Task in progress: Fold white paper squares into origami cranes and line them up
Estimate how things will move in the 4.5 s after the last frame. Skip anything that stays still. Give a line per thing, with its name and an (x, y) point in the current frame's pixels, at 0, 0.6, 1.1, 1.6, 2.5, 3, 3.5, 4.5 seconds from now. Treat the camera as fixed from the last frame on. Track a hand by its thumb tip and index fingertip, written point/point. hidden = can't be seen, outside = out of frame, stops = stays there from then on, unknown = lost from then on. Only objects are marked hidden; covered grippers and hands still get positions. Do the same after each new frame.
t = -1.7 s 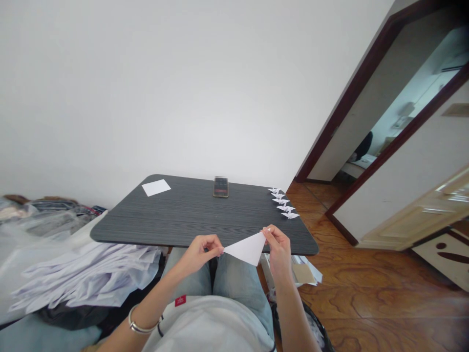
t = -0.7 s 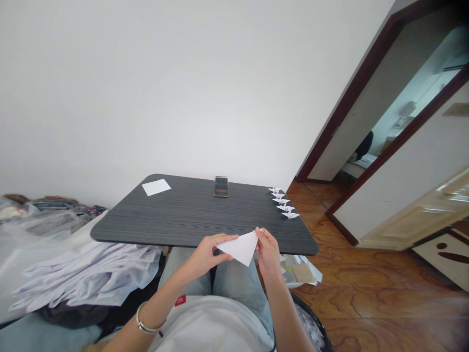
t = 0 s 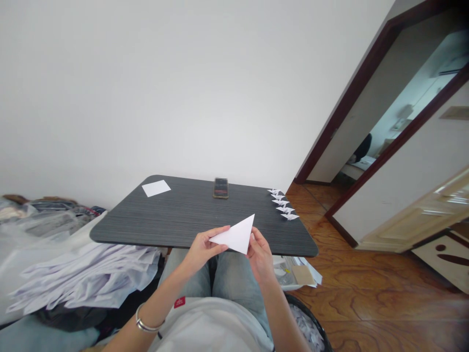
white origami paper: (237, 236) (237, 237) (230, 238) (228, 241) (231, 244) (228, 234) (229, 239) (224, 248)
left hand: (228, 247)/(229, 228) (230, 249)/(230, 228) (225, 234)/(227, 240) (222, 234)/(222, 234) (219, 250)/(225, 243) (218, 242)/(210, 247) (223, 254)/(222, 242) (224, 242)/(217, 247)
right hand: (250, 234)/(245, 228) (239, 241)/(237, 236) (231, 246)/(229, 248) (238, 243)/(235, 241) (240, 249)/(240, 248) (242, 242)/(244, 249) (245, 238)/(247, 245) (240, 243)/(242, 245)

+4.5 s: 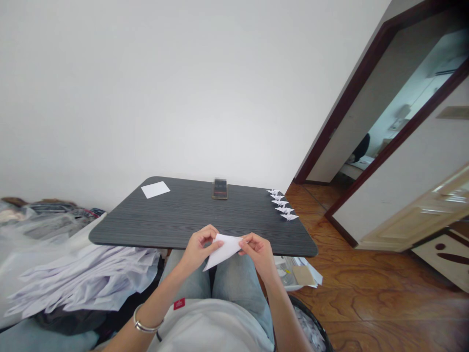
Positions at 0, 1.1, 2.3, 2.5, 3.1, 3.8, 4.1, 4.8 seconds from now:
left hand: (223, 243)/(216, 248) (221, 237)/(213, 244) (227, 254)/(231, 245) (227, 250)/(231, 244) (222, 239)/(225, 238) (222, 239)/(213, 243) (222, 238)/(217, 227) (223, 239)/(217, 232)
right hand: (240, 243)/(242, 246) (241, 238)/(245, 241) (242, 238)/(244, 242) (240, 239)/(242, 244) (237, 242)/(239, 247) (240, 237)/(240, 242) (240, 238)/(241, 236) (241, 237)/(241, 241)

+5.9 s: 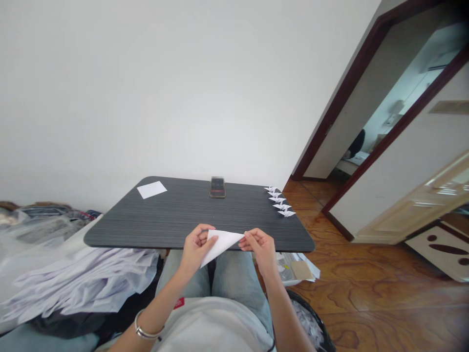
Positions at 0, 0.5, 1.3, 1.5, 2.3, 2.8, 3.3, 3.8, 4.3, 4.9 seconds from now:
white origami paper: (221, 242) (220, 241) (222, 244) (222, 243) (223, 234) (221, 229) (217, 227) (214, 233) (211, 239) (209, 237)
left hand: (219, 238)/(213, 231) (218, 237)/(213, 231) (222, 238)/(217, 232) (223, 238)/(216, 232) (220, 231)/(213, 227) (217, 226)/(210, 223) (214, 225)/(207, 221) (218, 233)/(212, 222) (222, 234)/(213, 227) (220, 234)/(209, 217)
right hand: (245, 232)/(244, 238) (249, 229)/(247, 237) (244, 232)/(242, 240) (238, 235)/(237, 239) (214, 251)/(212, 252) (211, 255)/(214, 260) (216, 251)/(217, 256) (229, 245)/(229, 249) (229, 249)/(228, 252) (233, 244)/(233, 249)

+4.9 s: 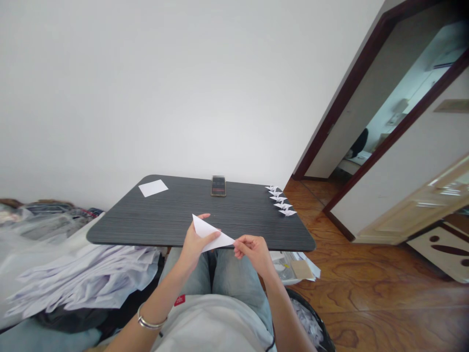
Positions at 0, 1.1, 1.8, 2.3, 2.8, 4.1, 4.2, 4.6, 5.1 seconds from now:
left hand: (221, 232)/(210, 215) (219, 229)/(209, 215) (220, 230)/(210, 215) (215, 227)/(198, 214) (217, 230)/(215, 228) stops
right hand: (234, 243)/(234, 248) (234, 244)/(233, 240) (235, 239)/(235, 245) (236, 237)/(236, 242) (236, 237)/(235, 237) (241, 235)/(240, 238) (241, 236)/(240, 238) (241, 237)/(241, 238) (239, 236)/(237, 243)

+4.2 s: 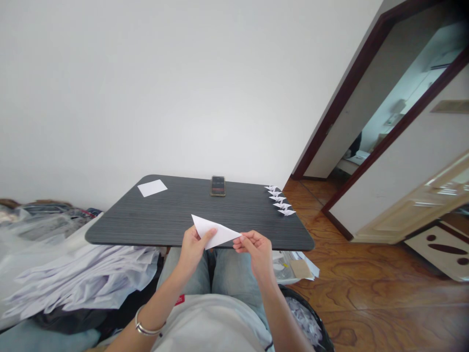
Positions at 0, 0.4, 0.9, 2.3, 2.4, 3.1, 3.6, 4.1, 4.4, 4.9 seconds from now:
white origami paper: (213, 233) (213, 233) (212, 232) (211, 232) (212, 232) (215, 235) (215, 235) (224, 233) (227, 240) (235, 229)
left hand: (216, 230)/(215, 227) (216, 230)/(214, 228) (217, 231)/(215, 230) (219, 233)/(215, 232) (222, 235)/(219, 235) (225, 239)/(223, 240) (221, 230)/(212, 214) (224, 234)/(217, 218) (226, 234)/(224, 224) (231, 241)/(229, 239)
right hand: (240, 235)/(239, 238) (240, 236)/(240, 237) (238, 235)/(236, 242) (236, 236)/(235, 240) (235, 236)/(235, 240) (230, 240)/(229, 241) (228, 242)/(230, 242) (230, 239)/(232, 244) (232, 236)/(231, 239) (240, 230)/(240, 228)

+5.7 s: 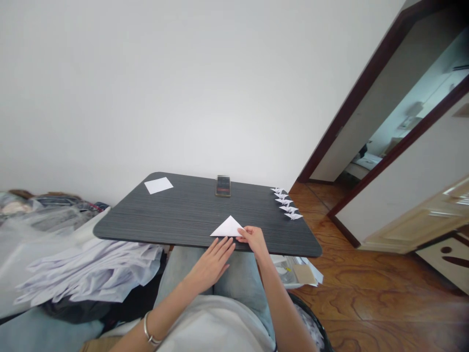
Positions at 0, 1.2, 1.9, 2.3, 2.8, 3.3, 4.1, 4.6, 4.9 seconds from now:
left hand: (227, 263)/(237, 246) (213, 233)/(212, 226) (214, 230)/(212, 228) (213, 230)/(212, 228) (212, 231)/(211, 229) (211, 229)/(210, 228) (205, 224)/(203, 215) (215, 229)/(212, 224) (214, 228)/(210, 226)
right hand: (237, 228)/(239, 234) (241, 230)/(242, 235) (243, 231)/(242, 236) (243, 231)/(243, 236) (244, 232)/(243, 237) stops

